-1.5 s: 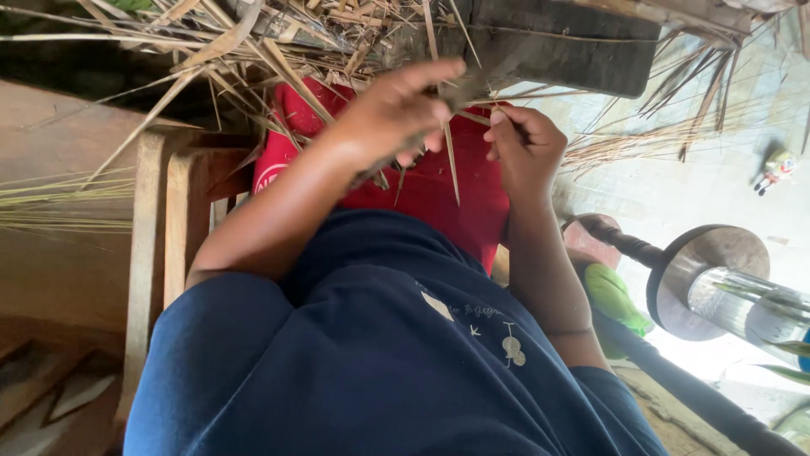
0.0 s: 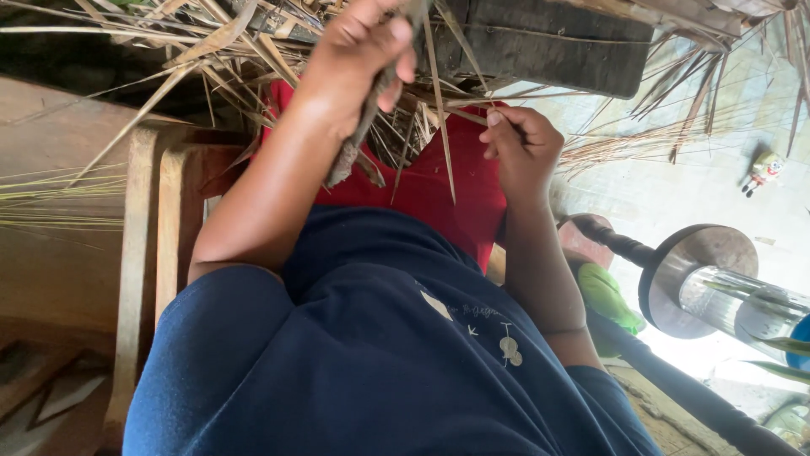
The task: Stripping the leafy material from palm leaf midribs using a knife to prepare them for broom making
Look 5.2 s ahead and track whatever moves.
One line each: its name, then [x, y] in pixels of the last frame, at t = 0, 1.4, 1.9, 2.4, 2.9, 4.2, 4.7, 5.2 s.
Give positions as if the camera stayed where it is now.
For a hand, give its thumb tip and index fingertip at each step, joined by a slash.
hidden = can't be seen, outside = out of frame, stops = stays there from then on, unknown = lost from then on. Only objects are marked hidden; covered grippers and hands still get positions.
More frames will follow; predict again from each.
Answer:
long dark knife: [395, 63] [476, 131] [474, 110] [476, 132] [480, 118] [430, 79] [471, 140] [471, 119]
left hand: [409, 29]/[420, 5] [484, 127]/[502, 94] [474, 110]/[492, 73] [483, 129]/[502, 95] [479, 123]/[500, 82] [437, 75]/[454, 32] [482, 133]/[500, 98] [476, 122]/[493, 86]
right hand: [495, 115]/[492, 114] [510, 109]/[502, 117] [499, 114]/[497, 107] [499, 110]/[492, 114] [501, 112]/[496, 104] [492, 114]/[489, 109] [506, 111]/[498, 112] [500, 113]/[496, 105]

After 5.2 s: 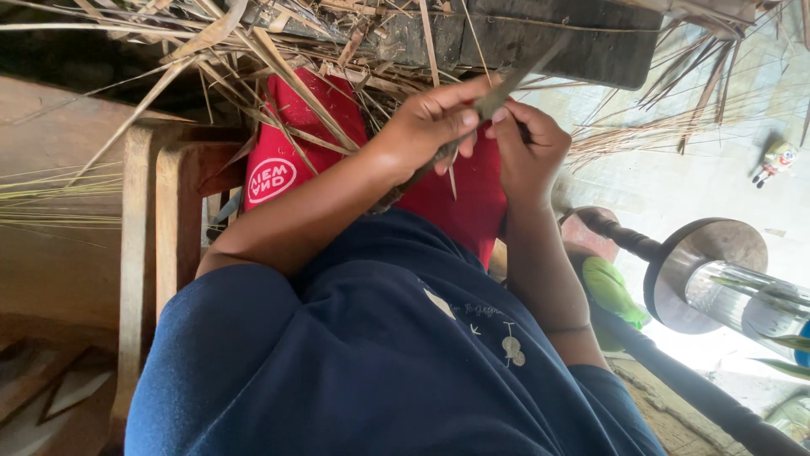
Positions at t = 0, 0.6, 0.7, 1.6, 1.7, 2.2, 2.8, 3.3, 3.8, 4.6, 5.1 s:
long dark knife: [471, 117] [469, 137] [469, 138] [457, 103] [466, 132] [470, 125] [465, 120] [464, 129] [390, 61] [469, 126] [452, 98]
thin palm leaf midrib: [485, 68] [478, 72] [479, 74] [480, 73] [477, 69] [481, 71] [479, 71] [473, 78] [464, 84] [480, 73] [475, 80]
left hand: [476, 120]/[494, 82] [476, 137]/[498, 95] [477, 134]/[498, 96] [461, 105]/[480, 65] [474, 134]/[497, 97] [475, 125]/[496, 88] [468, 120]/[494, 86] [469, 133]/[492, 99] [400, 40]/[413, 10] [472, 130]/[492, 91] [453, 102]/[472, 65]
right hand: [501, 110]/[497, 102] [504, 109]/[497, 112] [503, 110]/[496, 110] [494, 112]/[489, 107] [497, 111]/[489, 116] [494, 109]/[489, 103] [488, 117]/[482, 108] [487, 116]/[478, 113] [485, 114]/[475, 112] [493, 113]/[489, 129] [490, 112]/[476, 108]

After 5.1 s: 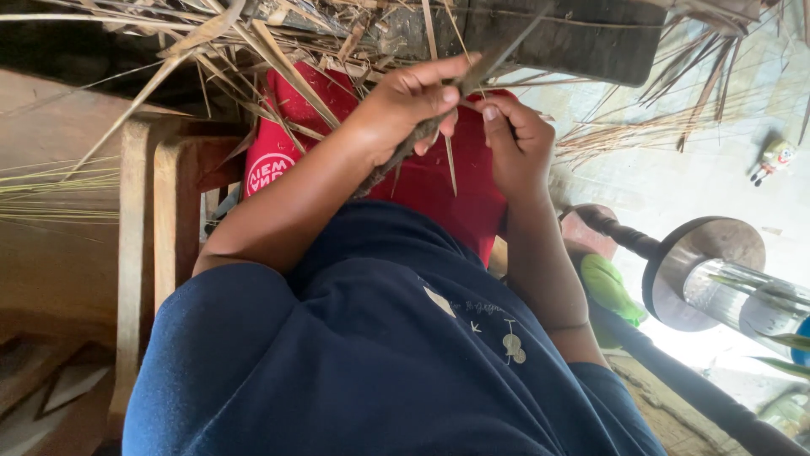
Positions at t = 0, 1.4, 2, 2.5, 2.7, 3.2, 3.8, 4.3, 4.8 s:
long dark knife: [453, 94] [449, 102] [415, 66] [375, 69] [476, 121] [468, 100] [461, 92] [446, 78] [344, 45]
thin palm leaf midrib: [476, 76] [492, 54] [476, 68] [523, 59] [500, 56] [488, 53] [489, 68] [488, 66] [503, 56]
left hand: [454, 98]/[473, 61] [453, 104]/[463, 48] [428, 51]/[436, 20] [379, 61]/[393, 15] [479, 122]/[498, 77] [468, 101]/[488, 71] [465, 89]/[482, 56] [455, 76]/[473, 43] outside/[354, 21]
right hand: [491, 108]/[477, 104] [506, 100]/[497, 90] [496, 101]/[490, 91] [529, 93]/[517, 88] [513, 103]/[500, 99] [506, 101]/[498, 97] [506, 100]/[498, 92] [507, 103]/[500, 96] [530, 94]/[517, 88]

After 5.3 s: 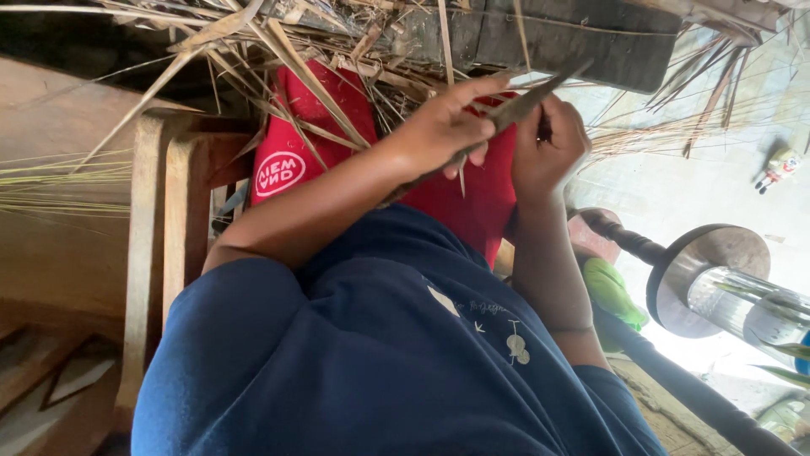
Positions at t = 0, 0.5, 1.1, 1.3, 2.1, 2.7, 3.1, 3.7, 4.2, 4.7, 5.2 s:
long dark knife: [486, 127] [487, 131] [482, 129] [481, 125] [448, 78] [343, 45] [494, 122] [483, 95] [474, 89] [482, 115] [488, 114]
thin palm leaf midrib: [525, 53] [512, 63] [501, 63] [493, 66] [494, 72] [565, 62] [530, 53] [497, 60] [498, 84] [492, 68] [500, 67]
left hand: [488, 130]/[502, 82] [495, 127]/[514, 94] [487, 127]/[508, 97] [490, 120]/[509, 89] [459, 79]/[476, 39] outside [501, 124]/[517, 84] [487, 94]/[507, 61] [478, 90]/[500, 56] [487, 114]/[509, 82] [487, 117]/[512, 88]
right hand: [542, 102]/[533, 95] [528, 107]/[517, 121] [517, 111]/[514, 105] [518, 107]/[514, 99] [519, 103]/[514, 93] [571, 90]/[561, 84] [539, 100]/[532, 96] [516, 104]/[518, 90] [512, 115]/[502, 119] [509, 110]/[498, 113] [515, 116]/[499, 130]

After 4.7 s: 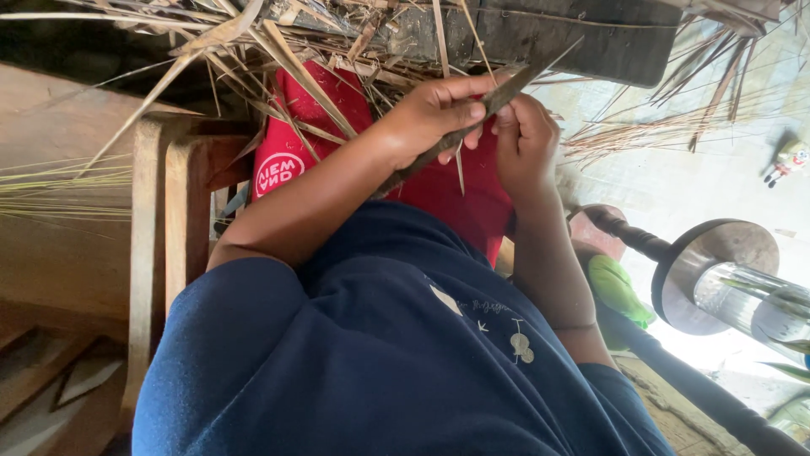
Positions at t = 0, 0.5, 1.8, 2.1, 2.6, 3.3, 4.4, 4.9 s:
long dark knife: [478, 111] [483, 110] [486, 117] [489, 114] [468, 78] [447, 70] [495, 128] [483, 101]
thin palm leaf midrib: [487, 63] [495, 63] [496, 64] [503, 63] [494, 72] [491, 72] [506, 63] [504, 54]
left hand: [483, 110]/[505, 78] [482, 113]/[507, 83] [487, 117]/[510, 84] [488, 115]/[513, 83] [471, 76]/[488, 47] [456, 65]/[473, 20] [502, 126]/[520, 86] [482, 104]/[508, 69]
right hand: [505, 105]/[494, 109] [510, 112]/[495, 126] [510, 107]/[502, 125] [510, 114]/[495, 115] [507, 107]/[496, 99] [506, 108]/[495, 100] [527, 110]/[519, 136] [510, 106]/[502, 100]

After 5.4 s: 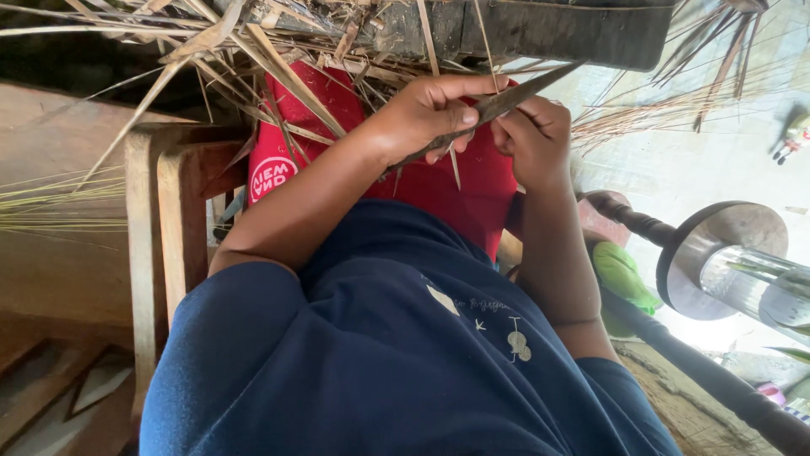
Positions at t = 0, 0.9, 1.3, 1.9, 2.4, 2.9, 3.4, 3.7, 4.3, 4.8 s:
long dark knife: [478, 111] [458, 81] [473, 99] [480, 111] [484, 114] [479, 101] [485, 108] [465, 87] [482, 113] [447, 63]
left hand: [477, 113]/[503, 81] [464, 79]/[478, 40] [475, 102]/[496, 72] [484, 111]/[504, 75] [484, 117]/[507, 86] [479, 105]/[502, 82] [483, 112]/[503, 75] [465, 86]/[482, 50] [479, 118]/[505, 83] [451, 64]/[470, 27]
right hand: [499, 107]/[498, 133] [500, 93]/[491, 87] [503, 94]/[494, 92] [509, 99]/[498, 102] [511, 97]/[511, 127] [517, 98]/[504, 91] [504, 105]/[509, 132] [501, 98]/[484, 98] [521, 86]/[506, 106] [500, 96]/[493, 85]

